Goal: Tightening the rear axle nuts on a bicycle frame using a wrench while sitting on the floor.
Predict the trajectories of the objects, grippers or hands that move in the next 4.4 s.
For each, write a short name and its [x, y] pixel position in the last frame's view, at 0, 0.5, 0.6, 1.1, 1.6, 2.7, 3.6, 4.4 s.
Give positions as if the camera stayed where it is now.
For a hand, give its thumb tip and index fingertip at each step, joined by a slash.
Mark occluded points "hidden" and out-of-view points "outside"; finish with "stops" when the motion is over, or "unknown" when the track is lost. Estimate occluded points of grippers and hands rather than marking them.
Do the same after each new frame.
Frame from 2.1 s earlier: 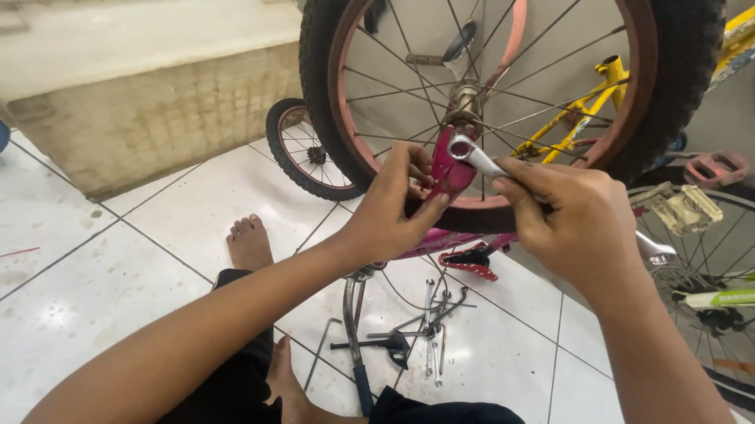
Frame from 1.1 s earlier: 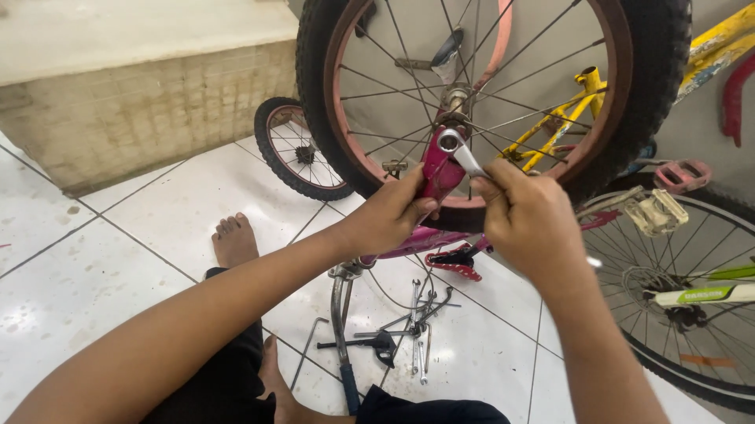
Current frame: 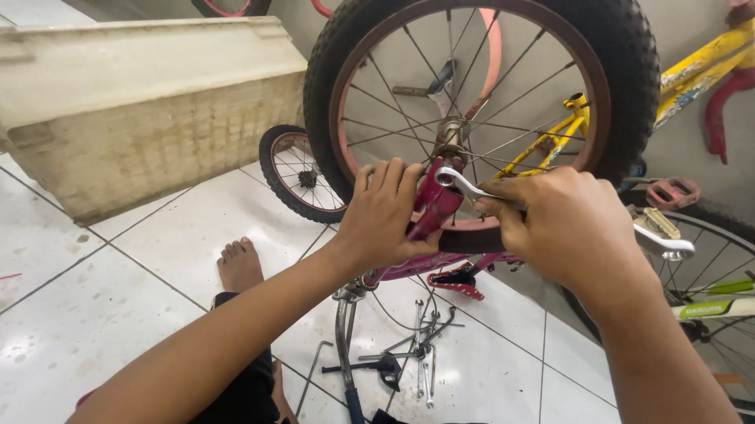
silver ring wrench: [501, 200] [500, 187] [501, 187] [489, 199] [468, 207] [507, 192] [501, 192] [487, 190]
left hand: [439, 230]/[421, 166] [437, 240]/[432, 183] [434, 243]/[442, 189] [432, 238]/[433, 202] [435, 241]/[426, 206] [433, 237]/[439, 197] [433, 236]/[441, 192] [437, 234]/[438, 190]
right hand: [506, 212]/[495, 190] [512, 194]/[509, 184] [507, 190]/[509, 189] [483, 204]/[493, 218] [461, 207]/[461, 231] [501, 198]/[503, 188] [501, 195]/[503, 192] [495, 193]/[508, 205]

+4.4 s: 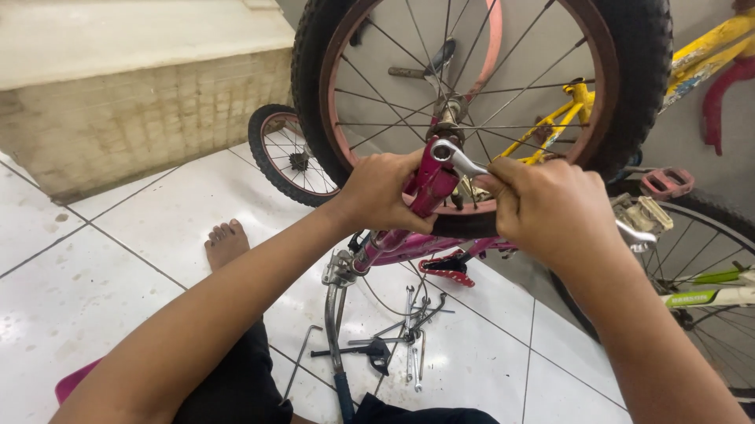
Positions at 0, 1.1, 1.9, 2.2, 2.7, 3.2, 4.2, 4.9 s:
silver ring wrench: [486, 175] [478, 180] [473, 190] [493, 182] [480, 180] [484, 176] [474, 172] [481, 179]
left hand: [434, 221]/[435, 175] [438, 211]/[430, 199] [446, 202]/[421, 196] [451, 200]/[424, 195] [449, 204]/[427, 199] [451, 208]/[421, 201] [450, 205]/[419, 196] [454, 206]/[436, 194]
right hand: [494, 179]/[506, 191] [470, 186]/[496, 218] [462, 194]/[484, 224] [493, 184]/[502, 199] [477, 184]/[484, 190] [473, 177]/[503, 202] [473, 179]/[486, 179] [459, 186]/[500, 215]

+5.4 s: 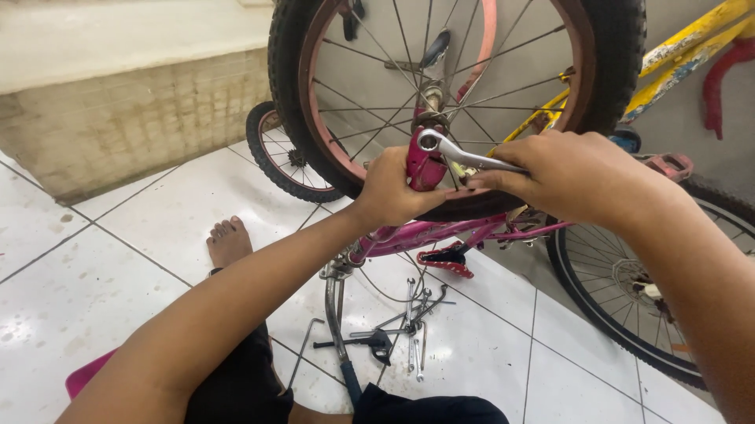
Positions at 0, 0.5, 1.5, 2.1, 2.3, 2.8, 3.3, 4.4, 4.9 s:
silver ring wrench: [498, 165] [520, 174] [523, 179] [533, 182] [535, 178] [493, 170] [532, 183] [523, 187] [524, 186]
pink child's bicycle: [426, 172] [428, 173] [416, 190] [415, 194] [416, 191] [411, 198] stops
left hand: [455, 195]/[432, 186] [441, 198]/[434, 178] [504, 151]/[478, 140] [512, 184]/[462, 163] [511, 181]/[461, 159] [505, 184]/[466, 161] stops
right hand: [481, 181]/[504, 174] [508, 187]/[565, 176] [500, 184]/[553, 191] [597, 87]/[604, 105] [635, 15]/[592, 81] [470, 129]/[525, 175] [501, 84]/[547, 149] [512, 106]/[538, 130] [532, 109]/[545, 116]

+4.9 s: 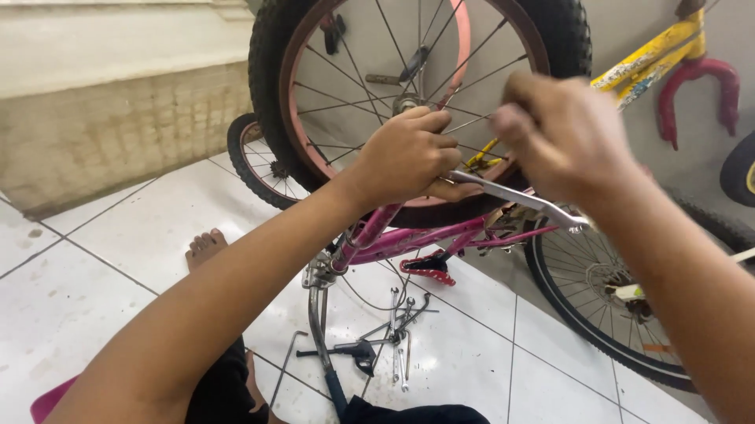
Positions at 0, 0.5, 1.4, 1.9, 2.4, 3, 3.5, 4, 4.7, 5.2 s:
silver ring wrench: [498, 190] [496, 190] [489, 185] [491, 185] [472, 179] [494, 186] [472, 175] [494, 186] [469, 173] [478, 163]
left hand: [478, 188]/[438, 168] [481, 187]/[437, 170] [476, 195]/[441, 171] [479, 188]/[441, 162] [473, 189]/[439, 161] [482, 186]/[443, 164] [484, 194]/[455, 144] [478, 184]/[431, 164] [453, 176]/[434, 143] [428, 161]/[445, 138]
right hand: [497, 117]/[513, 123] [570, 42]/[530, 106] [484, 87]/[490, 131] [603, 13]/[545, 63] [434, 185]/[473, 166] [496, 91]/[510, 121] [453, 137]/[479, 152] [521, 58]/[511, 108] [462, 191]/[494, 175] [497, 172]/[514, 167]

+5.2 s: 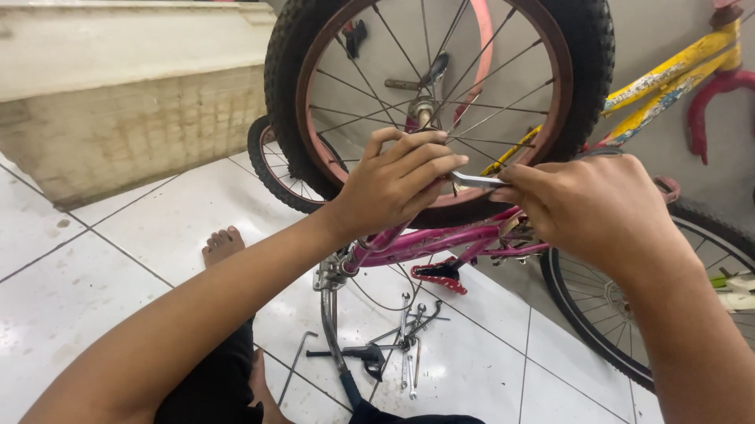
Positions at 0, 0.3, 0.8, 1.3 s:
silver ring wrench: [495, 183] [505, 170] [516, 168] [503, 165]
pink child's bicycle: [410, 210] [424, 200] [423, 199] [417, 198]
left hand: [447, 178]/[464, 157] [448, 171]/[462, 139] [442, 170]/[451, 141] [426, 166]/[443, 142]
right hand: [515, 192]/[533, 188] [526, 172]/[520, 147] [508, 167]/[546, 155] [500, 168]/[535, 176]

